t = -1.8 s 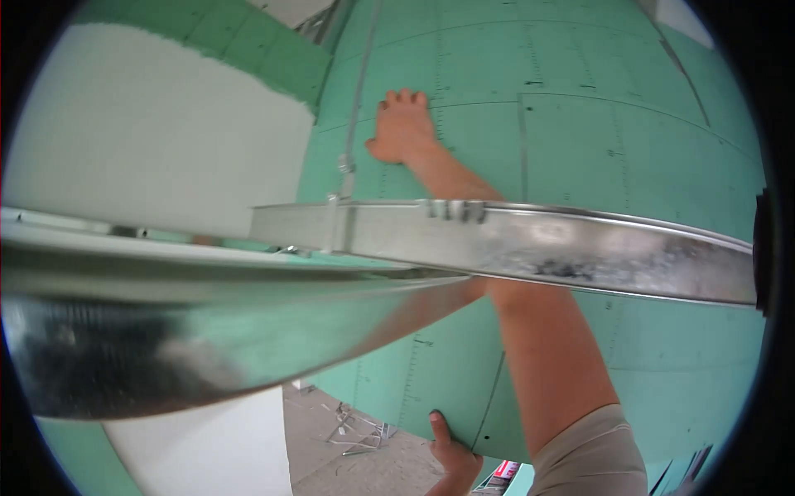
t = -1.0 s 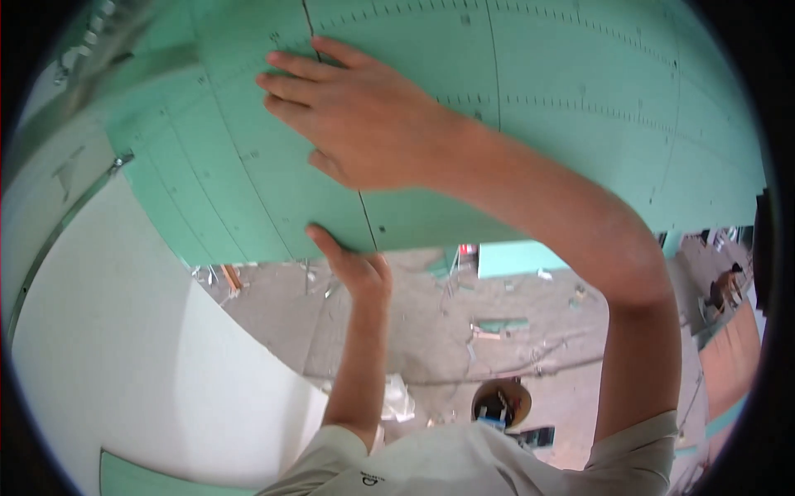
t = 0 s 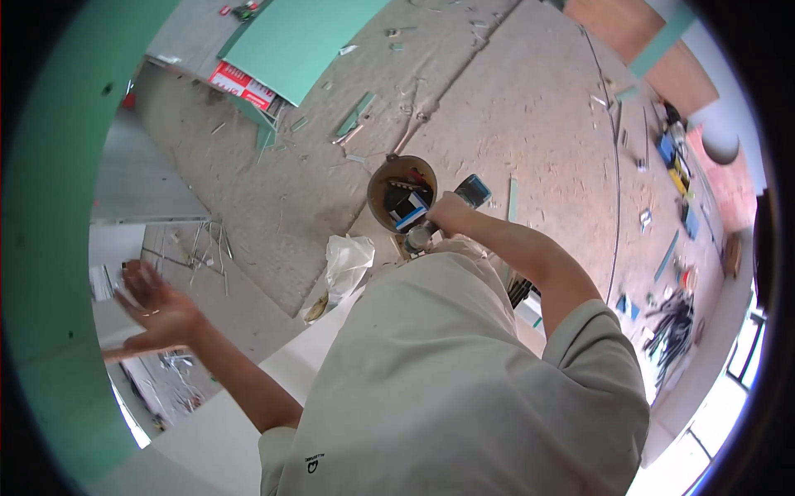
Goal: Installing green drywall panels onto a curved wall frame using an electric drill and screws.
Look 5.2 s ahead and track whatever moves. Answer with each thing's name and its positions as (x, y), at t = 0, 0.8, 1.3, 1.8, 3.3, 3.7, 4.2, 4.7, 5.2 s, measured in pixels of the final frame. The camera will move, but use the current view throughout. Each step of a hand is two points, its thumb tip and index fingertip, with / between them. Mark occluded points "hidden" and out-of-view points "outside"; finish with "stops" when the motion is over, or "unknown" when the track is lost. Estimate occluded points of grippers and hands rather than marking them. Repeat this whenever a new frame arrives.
teal cordless drill: (437, 221) (468, 262) (473, 249) (468, 257) (444, 229) (407, 237) (393, 243) (362, 263) (386, 264)
handful of black screws: hidden hidden hidden hidden (320, 367) (329, 368) (341, 369) (355, 369) (311, 321)
left hand: (130, 352)/(124, 286) (375, 210)/(381, 203) (391, 209)/(395, 203) (388, 203)/(391, 199) (314, 354)/(321, 355) (366, 429)/(380, 434) (413, 428)/(423, 436) (342, 365)/(346, 363) (297, 309)/(297, 298)
right hand: (448, 232)/(443, 225) (483, 274)/(484, 261) (487, 263)/(490, 254) (484, 270)/(486, 262) (451, 249)/(443, 244) (421, 252)/(410, 248) (408, 255)/(396, 253) (377, 276)/(352, 271) (401, 285)/(373, 267)

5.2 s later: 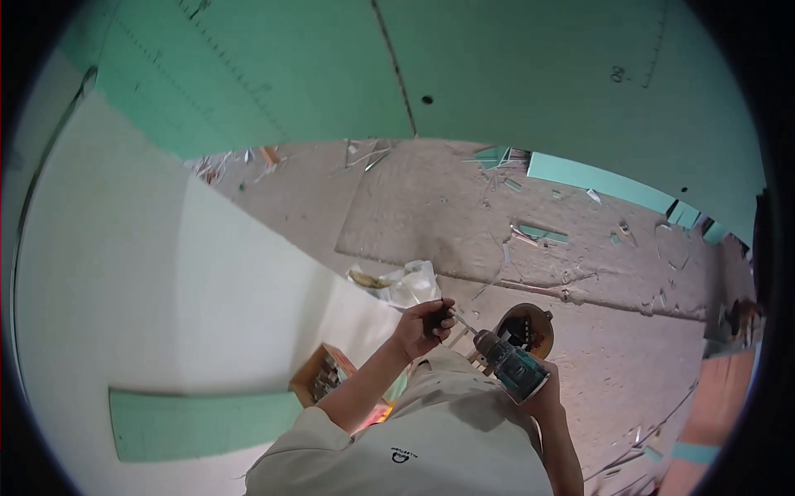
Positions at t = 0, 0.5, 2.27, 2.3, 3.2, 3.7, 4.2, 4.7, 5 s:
teal cordless drill: (515, 368) (493, 338) (481, 397) (485, 394) (430, 361) (401, 323) (390, 316) (423, 348) (478, 329)
handful of black screws: (434, 321) (425, 260) (387, 143) (386, 144) hidden hidden hidden (421, 188) (443, 271)
black drywall screw: hidden hidden hidden hidden (429, 129) (409, 113) (399, 111) (407, 118) (407, 118)
left hand: (439, 305)/(450, 302) (437, 237)/(444, 237) (349, 108)/(371, 107) (346, 109)/(369, 107) (384, 111)/(385, 114) (377, 113)/(377, 106) (371, 112)/(377, 88) (411, 160)/(421, 184) (448, 260)/(451, 262)
right hand: (503, 386)/(509, 359) (482, 351)/(491, 331) (400, 362)/(407, 356) (399, 362)/(407, 356) (407, 348)/(422, 337) (400, 312)/(412, 313) (409, 322)/(420, 322) (431, 340)/(449, 328) (455, 343)/(474, 332)

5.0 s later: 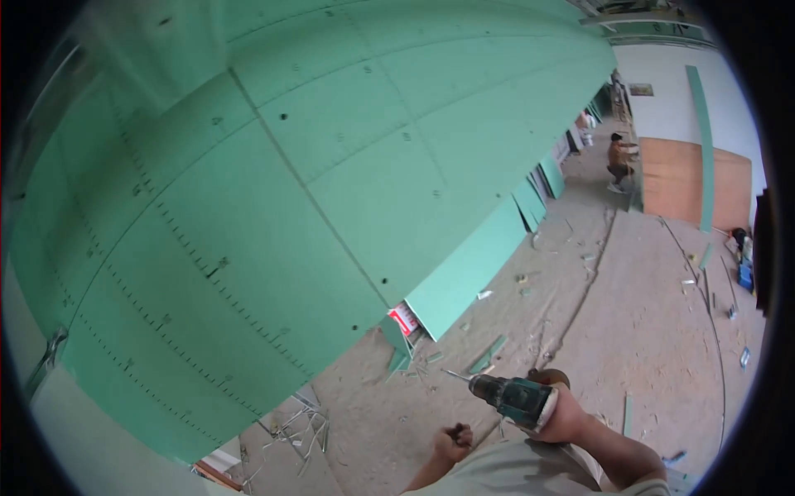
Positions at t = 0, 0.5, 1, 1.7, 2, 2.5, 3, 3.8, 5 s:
teal cordless drill: (517, 399) (537, 384) (539, 378) (589, 356) (551, 358) (507, 363) (492, 359) (489, 364) (535, 357)
handful of black screws: (456, 434) (456, 372) (453, 376) hidden hidden hidden hidden hidden (448, 373)
black drywall screw: hidden hidden (459, 357) (418, 291) (362, 286) (346, 285) (340, 287) (342, 285) (344, 278)
left hand: (449, 425)/(453, 423) (448, 353)/(453, 349) (440, 351)/(447, 349) (386, 349)/(388, 336) (354, 337)/(341, 322) (354, 327)/(334, 314) (350, 330)/(335, 318) (352, 332)/(337, 327) (431, 355)/(446, 353)
right hand: (520, 423)/(517, 403) (541, 408)/(533, 384) (533, 405)/(525, 383) (555, 386)/(553, 345) (520, 372)/(521, 337) (492, 375)/(490, 351) (489, 353)/(493, 335) (493, 327)/(496, 315) (537, 386)/(526, 370)

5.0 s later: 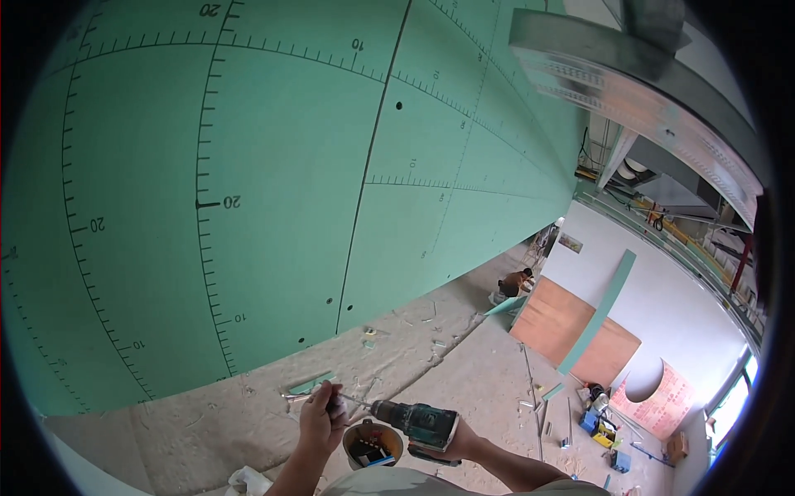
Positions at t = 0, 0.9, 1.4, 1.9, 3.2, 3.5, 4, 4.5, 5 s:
teal cordless drill: (422, 424) (621, 258) (613, 215) (595, 183) (585, 191) (589, 198) (616, 225) (629, 238) (645, 224)
handful of black screws: (334, 408) hidden hidden hidden hidden (469, 188) (482, 212) (472, 215) hidden
black drywall screw: hidden (427, 106) (394, 83) (390, 72) (381, 84) (396, 89) (416, 107) (417, 106) (406, 98)
left hand: (323, 385)/(337, 389) (340, 332)/(326, 318) (352, 326)/(332, 300) (360, 323)/(342, 303) (378, 109)/(407, 96) (389, 92)/(409, 75) (397, 109)/(426, 94) (399, 106)/(426, 94) (354, 347)/(355, 341)
right hand: (417, 447)/(411, 431) (567, 279)/(550, 256) (572, 234)/(543, 216) (554, 228)/(539, 220) (530, 233)/(529, 217) (536, 251)/(536, 231) (576, 258)/(568, 250) (568, 278)/(553, 269) (584, 279)/(569, 259)

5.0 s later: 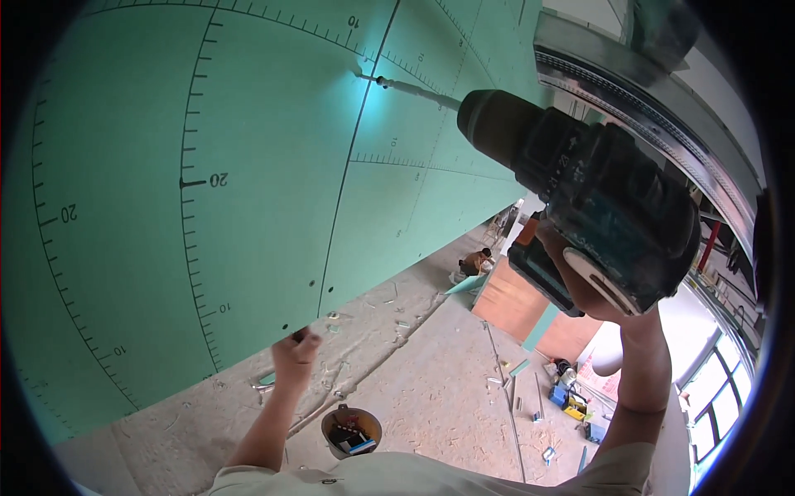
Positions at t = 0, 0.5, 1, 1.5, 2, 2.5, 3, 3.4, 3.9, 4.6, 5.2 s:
teal cordless drill: (599, 196) (544, 170) (541, 169) (525, 183) (531, 251) (416, 402) (437, 390) (443, 385) (573, 347) (613, 174) (585, 6)
black drywall screw: (368, 78) (339, 78) stops
left hand: (317, 333)/(317, 326) (298, 320)/(266, 293) (293, 323)/(264, 295) (290, 324)/(260, 296) (273, 332)/(267, 330) (305, 424)/(308, 424) (348, 346)/(355, 355) (369, 343)/(373, 353) (363, 320)/(361, 311) (347, 292)/(324, 267) (350, 295)/(328, 273)
right hand: (542, 247)/(528, 228) (515, 232)/(491, 204) (513, 227)/(492, 193) (506, 235)/(512, 170) (513, 268)/(522, 234) (410, 422)/(405, 407) (425, 408)/(423, 396) (434, 403)/(432, 391) (559, 356)/(551, 343) (628, 45)/(629, 35) (590, 2)/outside

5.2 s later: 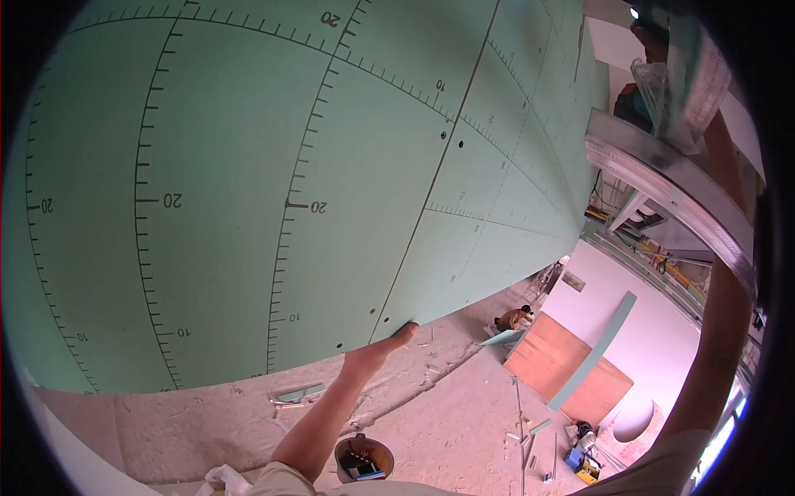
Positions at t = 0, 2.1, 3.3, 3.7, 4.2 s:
teal cordless drill: (647, 64) (605, 404) (392, 474) outside outside
black drywall screw: hidden hidden (299, 405) (239, 392) (189, 383)
left hand: (410, 330)/(393, 305) (339, 421)/(344, 422) (291, 397)/(294, 401) (157, 369)/(168, 335) (116, 370)/(125, 318)
right hand: (651, 60)/(648, 48) (600, 428)/(595, 425) (368, 494)/(366, 479) outside outside

